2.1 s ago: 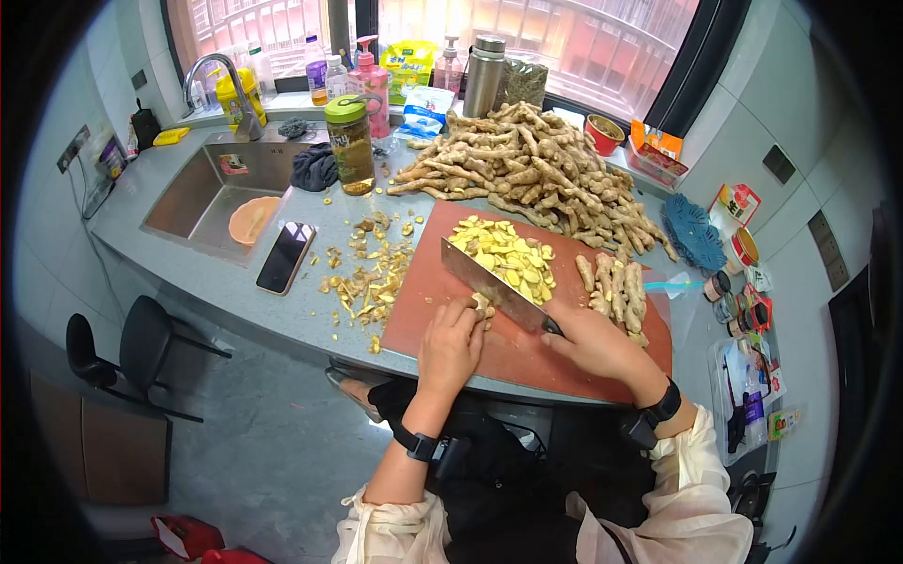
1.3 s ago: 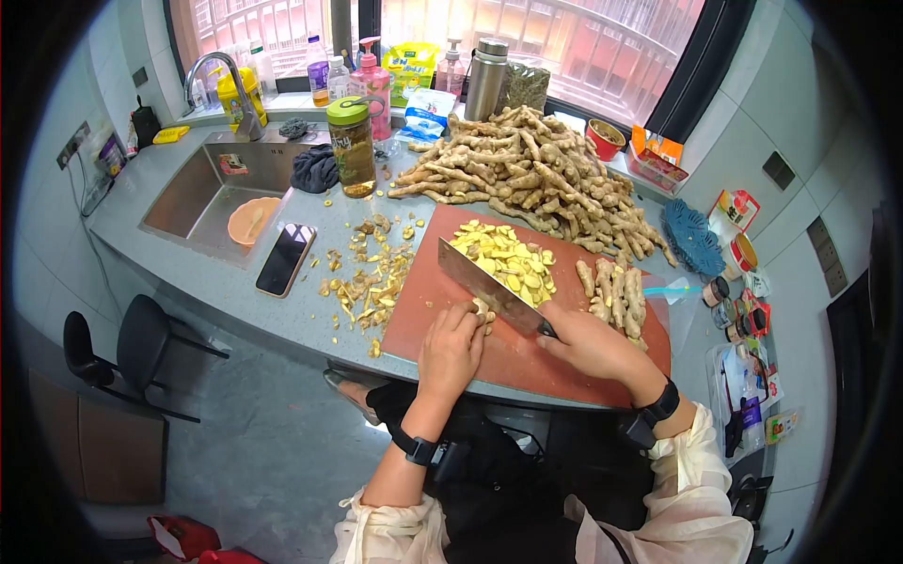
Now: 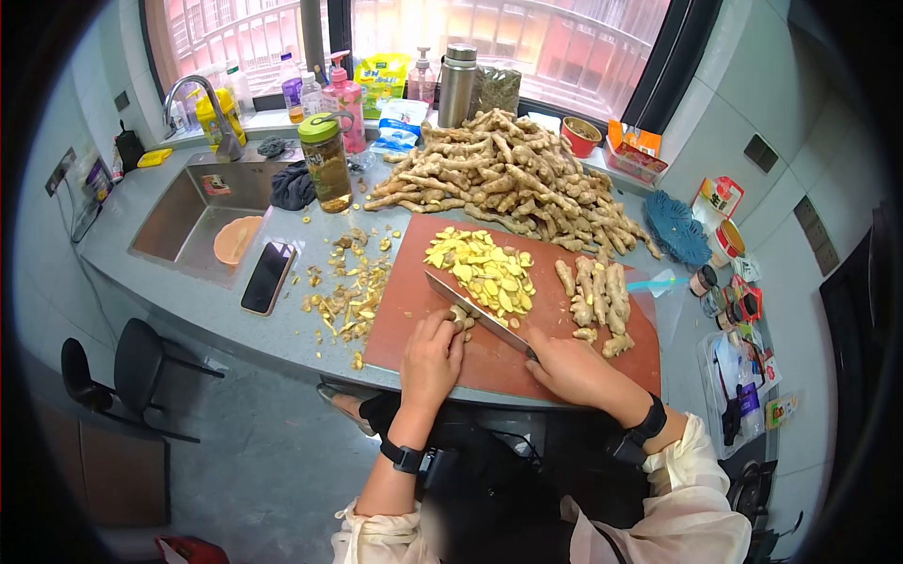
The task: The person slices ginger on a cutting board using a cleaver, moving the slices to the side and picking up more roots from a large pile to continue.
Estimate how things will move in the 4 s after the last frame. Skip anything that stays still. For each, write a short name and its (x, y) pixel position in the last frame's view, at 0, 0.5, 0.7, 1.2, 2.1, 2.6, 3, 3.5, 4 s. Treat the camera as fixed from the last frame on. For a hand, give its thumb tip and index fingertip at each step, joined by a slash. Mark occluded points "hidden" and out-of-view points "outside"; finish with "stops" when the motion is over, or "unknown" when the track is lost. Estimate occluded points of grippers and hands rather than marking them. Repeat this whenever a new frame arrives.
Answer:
steel cleaver with black handle: (483, 316) (528, 291) (530, 300) (541, 301) (537, 304) (537, 303) (519, 299) (489, 310) (489, 306)
left hand: (462, 336)/(456, 329) (453, 332)/(455, 321) (443, 325)/(442, 317) (452, 326)/(441, 323) (457, 331)/(446, 323) (454, 333)/(453, 317) (455, 334)/(455, 320) stops
right hand: (529, 365)/(539, 348) (550, 357)/(545, 335) (548, 366)/(543, 349) (552, 368)/(552, 355) (553, 373)/(549, 356) (551, 371)/(549, 351) (553, 366)/(547, 349) (538, 368)/(532, 338) (540, 361)/(533, 331)

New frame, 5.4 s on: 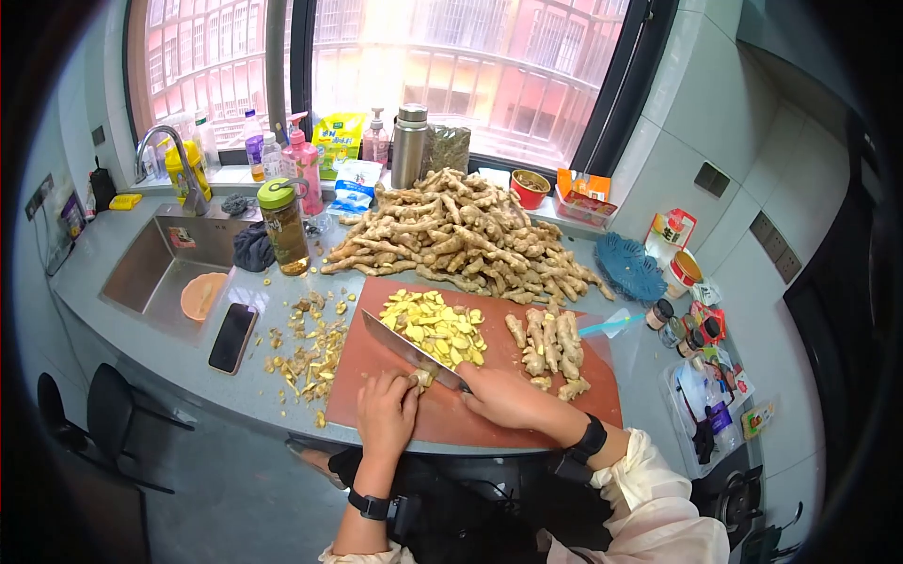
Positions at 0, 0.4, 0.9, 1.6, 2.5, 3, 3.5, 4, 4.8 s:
steel cleaver with black handle: (416, 352) (439, 368) (418, 357) (440, 361) (440, 355) (427, 356) (443, 371) (438, 364) (427, 364)
right hand: (462, 398)/(468, 381) (488, 414)/(496, 396) (465, 400)/(471, 382) (493, 406)/(492, 383) (489, 401)/(489, 378) (478, 399)/(481, 380) (493, 413)/(497, 394) (491, 409)/(490, 387) (485, 401)/(492, 386)

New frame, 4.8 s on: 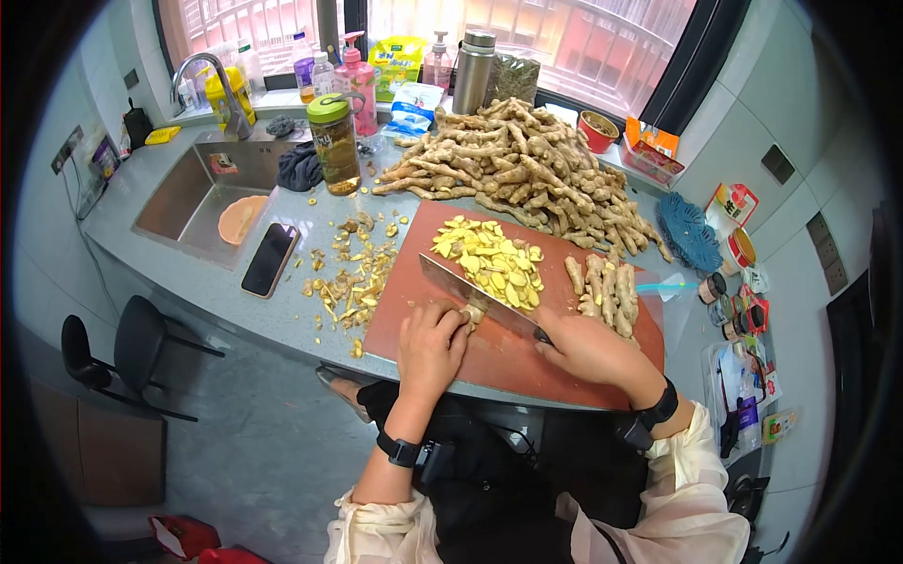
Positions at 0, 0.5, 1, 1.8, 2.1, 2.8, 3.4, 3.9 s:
right hand: (540, 347)/(548, 331) (525, 340)/(533, 324) (538, 348)/(546, 329) (527, 347)/(537, 329) (537, 351)/(544, 328) (536, 354)/(540, 326) (517, 339)/(530, 323) (540, 355)/(551, 334)

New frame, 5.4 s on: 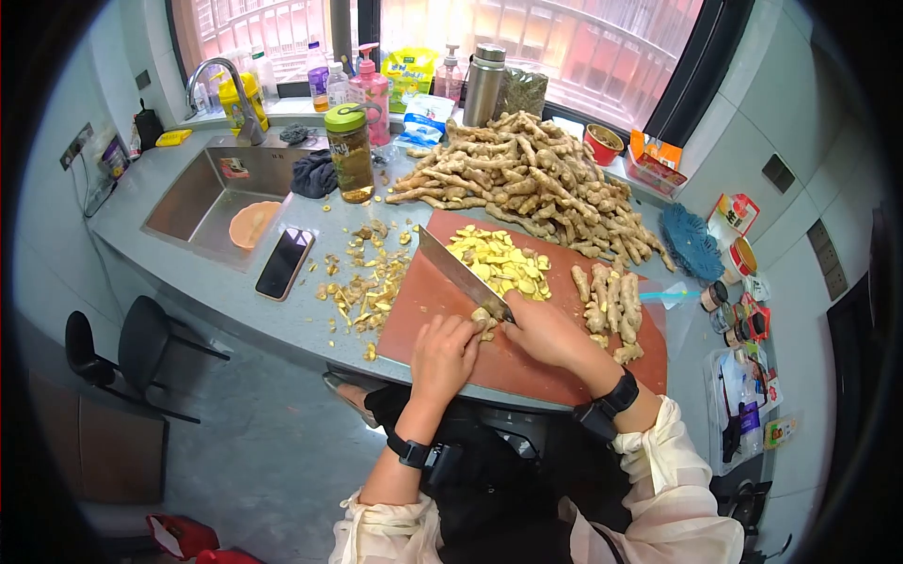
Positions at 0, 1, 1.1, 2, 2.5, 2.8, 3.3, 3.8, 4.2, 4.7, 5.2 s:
steel cleaver with black handle: (467, 276) (502, 298) (500, 297) (496, 299) (488, 296) (488, 300) (486, 302) (512, 306) (518, 312) (508, 309) (508, 307)
right hand: (502, 328)/(514, 311) (544, 357)/(549, 334) (542, 355)/(552, 333) (541, 358)/(544, 331) (529, 352)/(541, 332) (529, 355)/(542, 335) (525, 351)/(535, 337) (551, 363)/(562, 344) (558, 371)/(567, 349) (553, 367)/(559, 342) (550, 364)/(555, 341)

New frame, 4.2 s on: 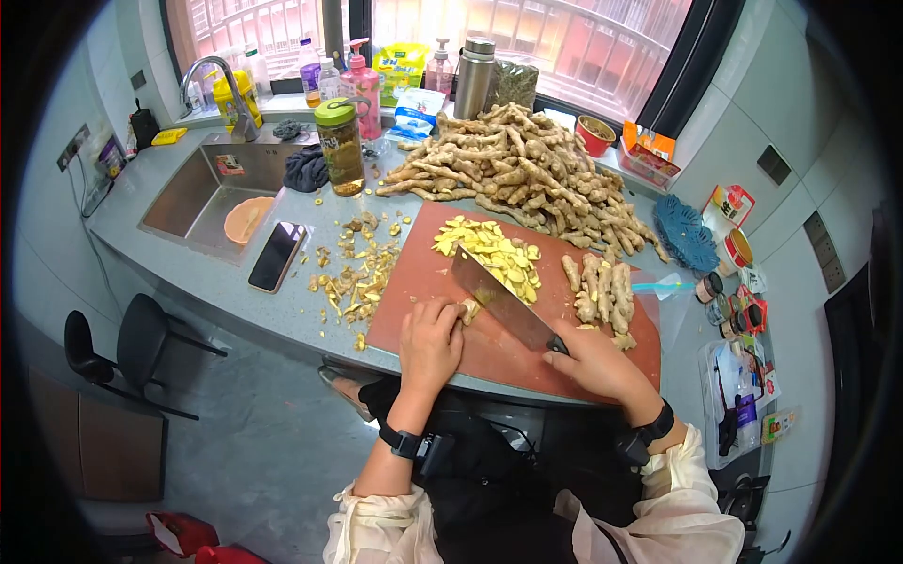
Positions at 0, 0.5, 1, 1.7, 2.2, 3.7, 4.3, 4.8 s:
steel cleaver with black handle: (505, 300) (495, 298) (495, 295) (486, 293) (461, 275) (520, 277) stops
right hand: (547, 360)/(556, 338) (541, 356)/(547, 331) (538, 353)/(544, 330) (533, 350)/(542, 328) (502, 328)/(512, 309) (528, 329)/(533, 303) (523, 338)/(527, 311) (525, 335)/(527, 311)

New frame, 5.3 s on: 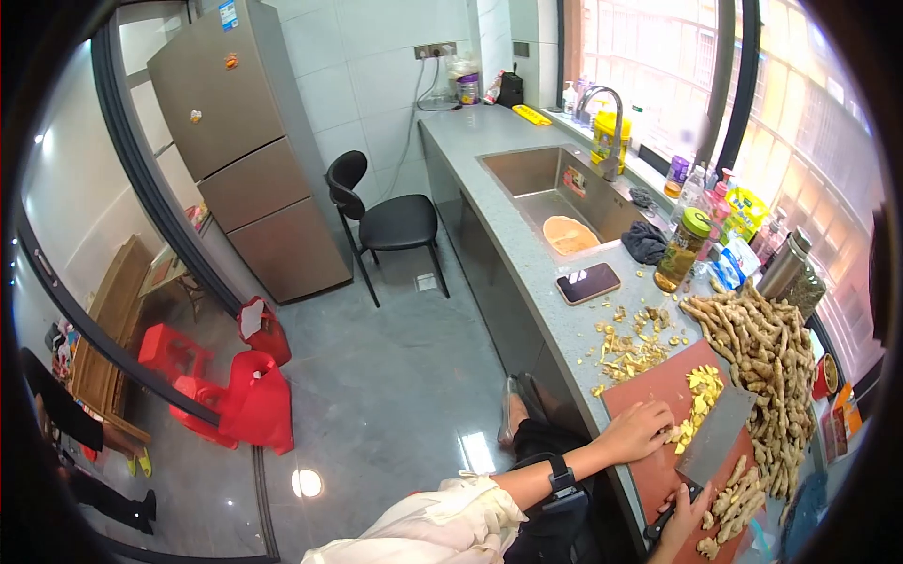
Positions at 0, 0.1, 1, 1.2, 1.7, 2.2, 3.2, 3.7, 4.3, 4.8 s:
right hand: (686, 485)/(704, 472) (685, 486)/(704, 472) (681, 486)/(689, 478) (682, 486)/(687, 479) (685, 488)/(693, 477) (683, 500)/(689, 486) (693, 492)/(708, 477) stops

